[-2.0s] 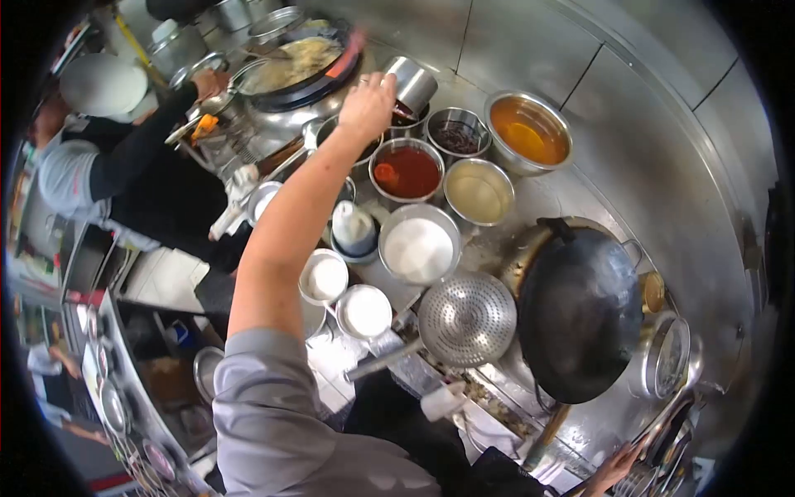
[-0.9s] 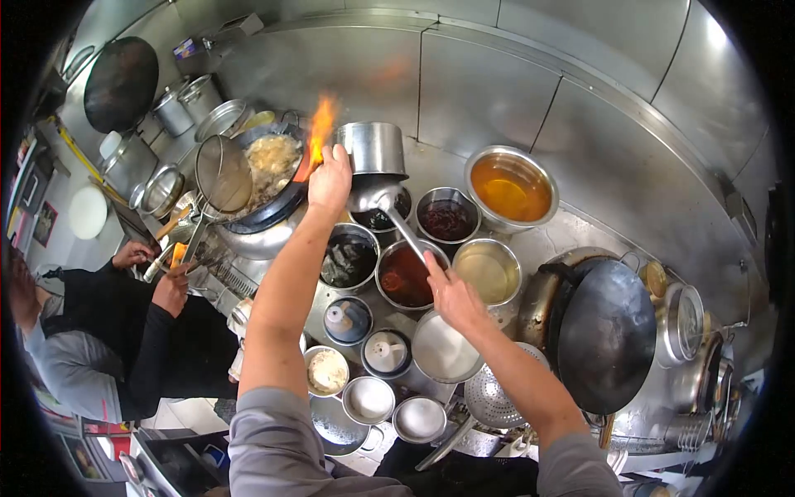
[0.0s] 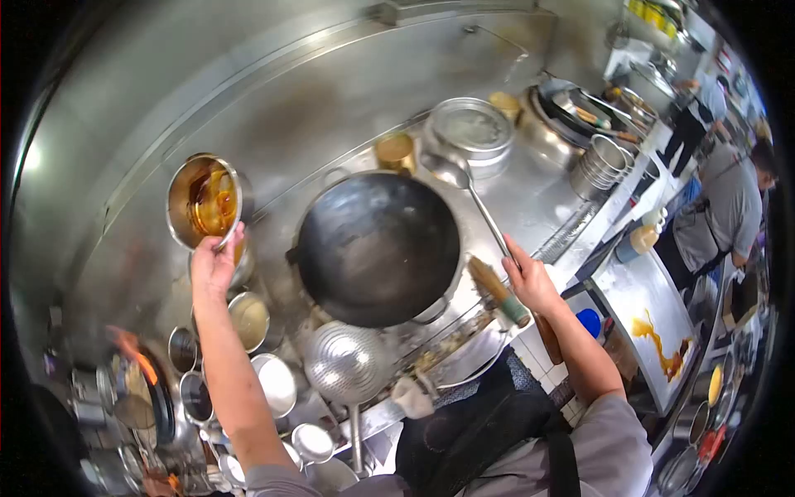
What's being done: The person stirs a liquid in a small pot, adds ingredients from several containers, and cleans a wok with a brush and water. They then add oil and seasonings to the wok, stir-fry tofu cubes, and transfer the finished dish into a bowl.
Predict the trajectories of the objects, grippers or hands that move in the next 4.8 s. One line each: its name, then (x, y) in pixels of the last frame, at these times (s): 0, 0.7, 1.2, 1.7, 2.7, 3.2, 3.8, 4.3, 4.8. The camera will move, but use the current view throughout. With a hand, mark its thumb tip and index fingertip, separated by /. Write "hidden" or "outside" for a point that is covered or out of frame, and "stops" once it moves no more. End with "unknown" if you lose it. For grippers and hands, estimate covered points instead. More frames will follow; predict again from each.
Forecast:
small steel sauce pot: (207, 201) (480, 101) (476, 114) (524, 113) (611, 145) stops
steel ladle with wooden grip: (486, 217) (521, 221) (520, 220) (534, 223) (515, 203) (522, 142) (522, 148) (501, 134) (513, 144)
left hand: (219, 237)/(227, 224) (465, 107)/(463, 98) (470, 120)/(449, 118) (519, 124)/(507, 128) (608, 151)/(597, 147) (499, 187)/(495, 187) (472, 213)/(467, 214) (509, 138)/(499, 134) (433, 287)/(430, 294)
right hand: (504, 262)/(504, 236) (540, 255)/(533, 233) (538, 255)/(532, 234) (552, 265)/(550, 241) (544, 264)/(545, 252) (532, 158)/(530, 158) (533, 156)/(528, 162) (511, 165)/(511, 154) (517, 149)/(521, 153)

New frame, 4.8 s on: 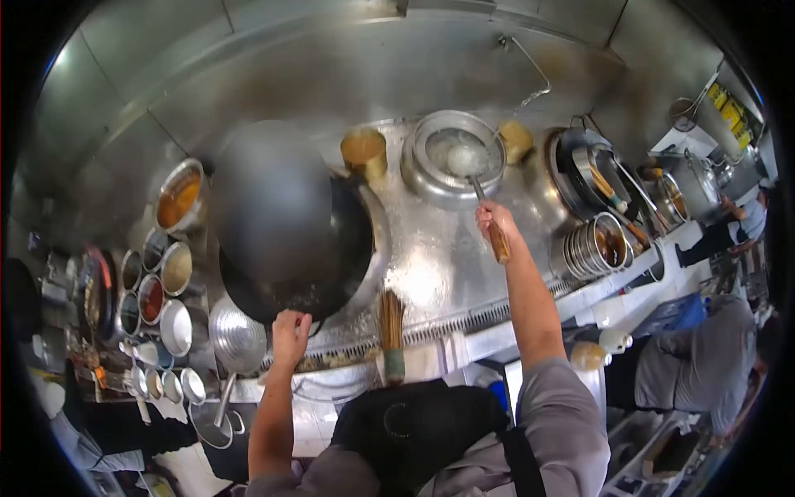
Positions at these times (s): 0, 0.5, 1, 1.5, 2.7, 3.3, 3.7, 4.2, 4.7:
steel ladle with wooden grip: (478, 193) (369, 276) (233, 326) (196, 320) (196, 315) (192, 329) (219, 312) (251, 319) (261, 310)
bamboo wok brush with green binding: (393, 335) (393, 335) (389, 332) (307, 276) (322, 217) (331, 265) (315, 251) (268, 301) (332, 232)
left hand: (308, 313)/(303, 318) (338, 352)/(312, 326) (208, 336)/(201, 341) (155, 311)/(159, 320) (163, 312)/(163, 319) (173, 330)/(172, 337) (200, 341)/(194, 343) (242, 359)/(255, 362) (255, 370)/(246, 361)
right hand: (480, 201)/(483, 207) (384, 286)/(372, 292) (368, 353)/(377, 315) (322, 290)/(307, 258) (311, 256)/(308, 229) (331, 287)/(316, 264) (315, 272)/(319, 252) (294, 314)/(283, 286) (334, 244)/(331, 220)

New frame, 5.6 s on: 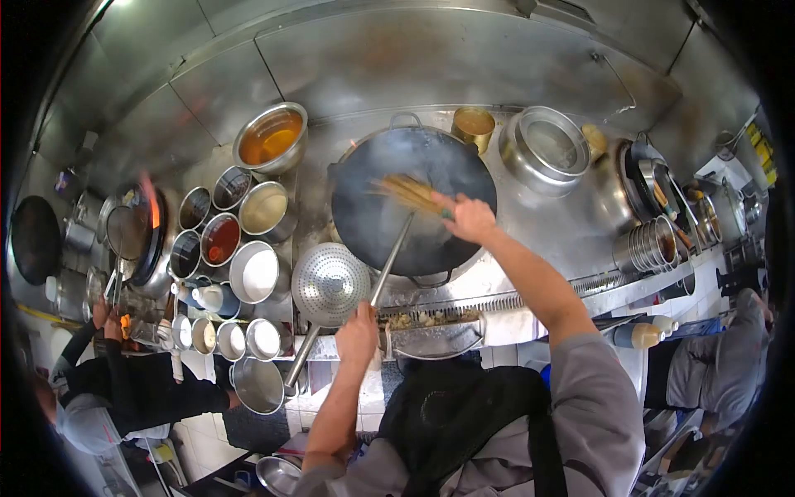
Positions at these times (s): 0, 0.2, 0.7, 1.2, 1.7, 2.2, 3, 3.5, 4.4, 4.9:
steel ladle with wooden grip: (393, 255) (393, 252) (439, 241) (504, 272) (517, 287) stops
bamboo wok brush with green binding: (416, 196) (469, 137) (575, 96) (617, 253) (613, 253) (438, 224) (466, 212) (437, 250) (376, 229) (434, 249)
small folded white cloth: (370, 347) (370, 347) (370, 347) (370, 347) (370, 347) (367, 344) (382, 328) (415, 277) (421, 285) (421, 285)
left hand: (378, 317)/(365, 305) (370, 317)/(359, 307) (386, 331)/(377, 318) (442, 350)/(440, 333) (502, 355)/(494, 348) (371, 348)/(358, 341) (363, 336)/(365, 322) (407, 272)/(414, 272) (422, 275)/(418, 270) (422, 273)/(415, 270)
right hand: (448, 218)/(437, 188) (488, 173)/(493, 137) (596, 150)/(596, 109) (647, 253)/(634, 230) (618, 279)/(623, 257) (449, 223)/(445, 209) (455, 217)/(443, 208) (457, 245)/(447, 228) (396, 243)/(393, 221) (448, 250)/(439, 230)

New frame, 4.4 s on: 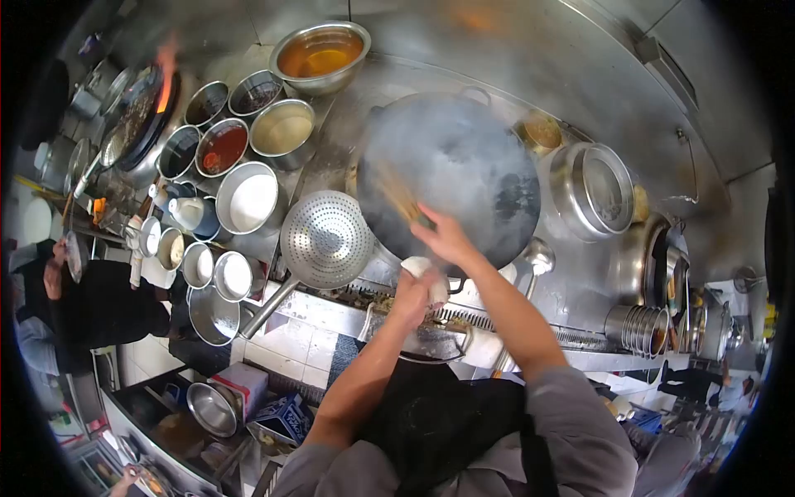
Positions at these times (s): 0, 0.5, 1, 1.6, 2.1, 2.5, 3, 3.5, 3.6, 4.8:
bamboo wok brush with green binding: (404, 201) (457, 249) (428, 238) (498, 184) (551, 215) (554, 350) (575, 260) (530, 266) (558, 242) (534, 248)
large black wok: (448, 186) (448, 188) (450, 182) (449, 186) (452, 190) (451, 198) (516, 192) (486, 179) (475, 179) (467, 187)
small folded white cloth: (426, 278) (427, 279) (424, 278) (426, 279) (425, 279) (429, 299) (463, 309) (451, 291) (440, 286) (421, 288)
left hand: (435, 273)/(431, 264) (436, 272)/(429, 263) (434, 273)/(428, 265) (435, 273)/(430, 265) (439, 269)/(437, 264) (450, 297)/(448, 290) (479, 314)/(464, 288) (467, 291)/(452, 268) (456, 284)/(442, 263) (434, 289)/(415, 270)
right hand: (420, 226)/(425, 199) (471, 256)/(470, 229) (445, 250)/(444, 233) (488, 203)/(493, 180) (560, 250)/(565, 224) (544, 380)/(567, 365) (595, 273)/(579, 252) (535, 297)/(550, 272) (557, 281)/(571, 257) (548, 287)/(555, 259)

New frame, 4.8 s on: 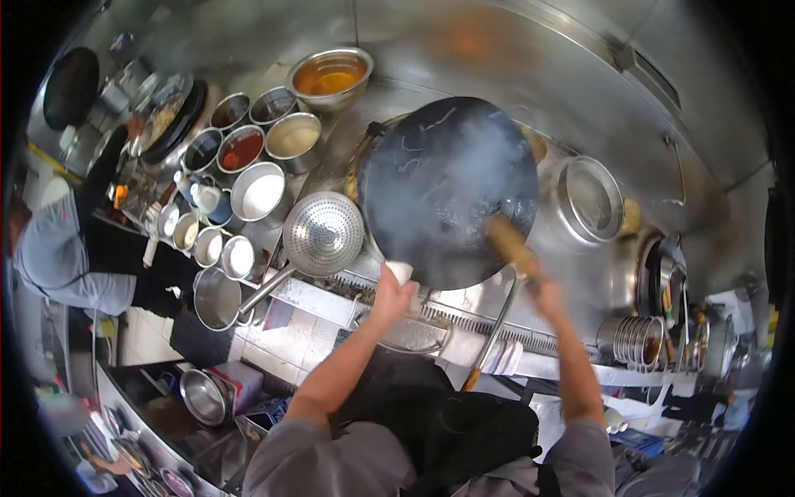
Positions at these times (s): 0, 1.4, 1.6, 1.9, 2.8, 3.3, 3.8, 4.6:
steel ladle with wooden grip: (501, 318) (501, 318) (501, 318) (501, 318) (501, 318) hidden hidden (533, 317)
bamboo wok brush with green binding: (512, 248) (456, 210) (417, 225) (542, 127) (475, 311) stops
large black wok: (450, 193) (432, 192) stops
small folded white cloth: (401, 278) (402, 268) (401, 266) (406, 270) (327, 293) (329, 301) stops
shallow steel vegetable bowl: hidden hidden hidden hidden hidden outside outside (217, 474)
left hand: (412, 277)/(396, 260) (406, 254)/(397, 252) (408, 251)/(399, 252) (413, 257)/(402, 255) (333, 301)/(309, 285) (237, 467)/(240, 469) outside (231, 472)/(225, 469)
right hand: (525, 285)/(531, 258) (455, 225)/(456, 201) (458, 231)/(460, 208) (507, 158)/(532, 147) (482, 316)/(488, 310) (494, 297)/(506, 292) (512, 315)/(522, 308) (516, 353)/(534, 332)

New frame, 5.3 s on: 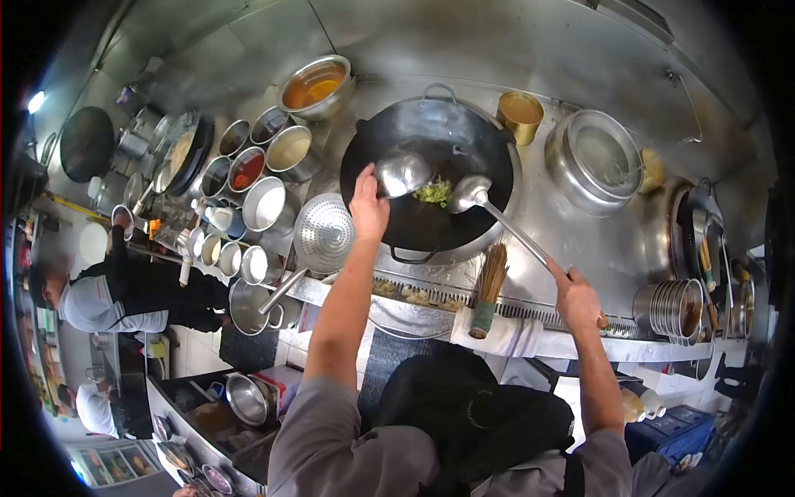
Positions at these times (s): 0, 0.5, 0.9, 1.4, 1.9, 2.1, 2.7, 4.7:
steel ladle with wooden grip: (517, 236) (505, 199) (454, 188) (449, 269) (444, 268) (442, 268) (454, 233) hidden
shallow steel vegetable bowl: (401, 174) (392, 142) (255, 277) outside outside outside hidden hidden
left hand: (376, 192)/(375, 178) (381, 172)/(378, 157) (298, 277)/(294, 272) outside unknown
right hand: (565, 284)/(552, 258) (568, 256)/(552, 231) (502, 232)/(492, 209) (515, 275)/(499, 255) unknown

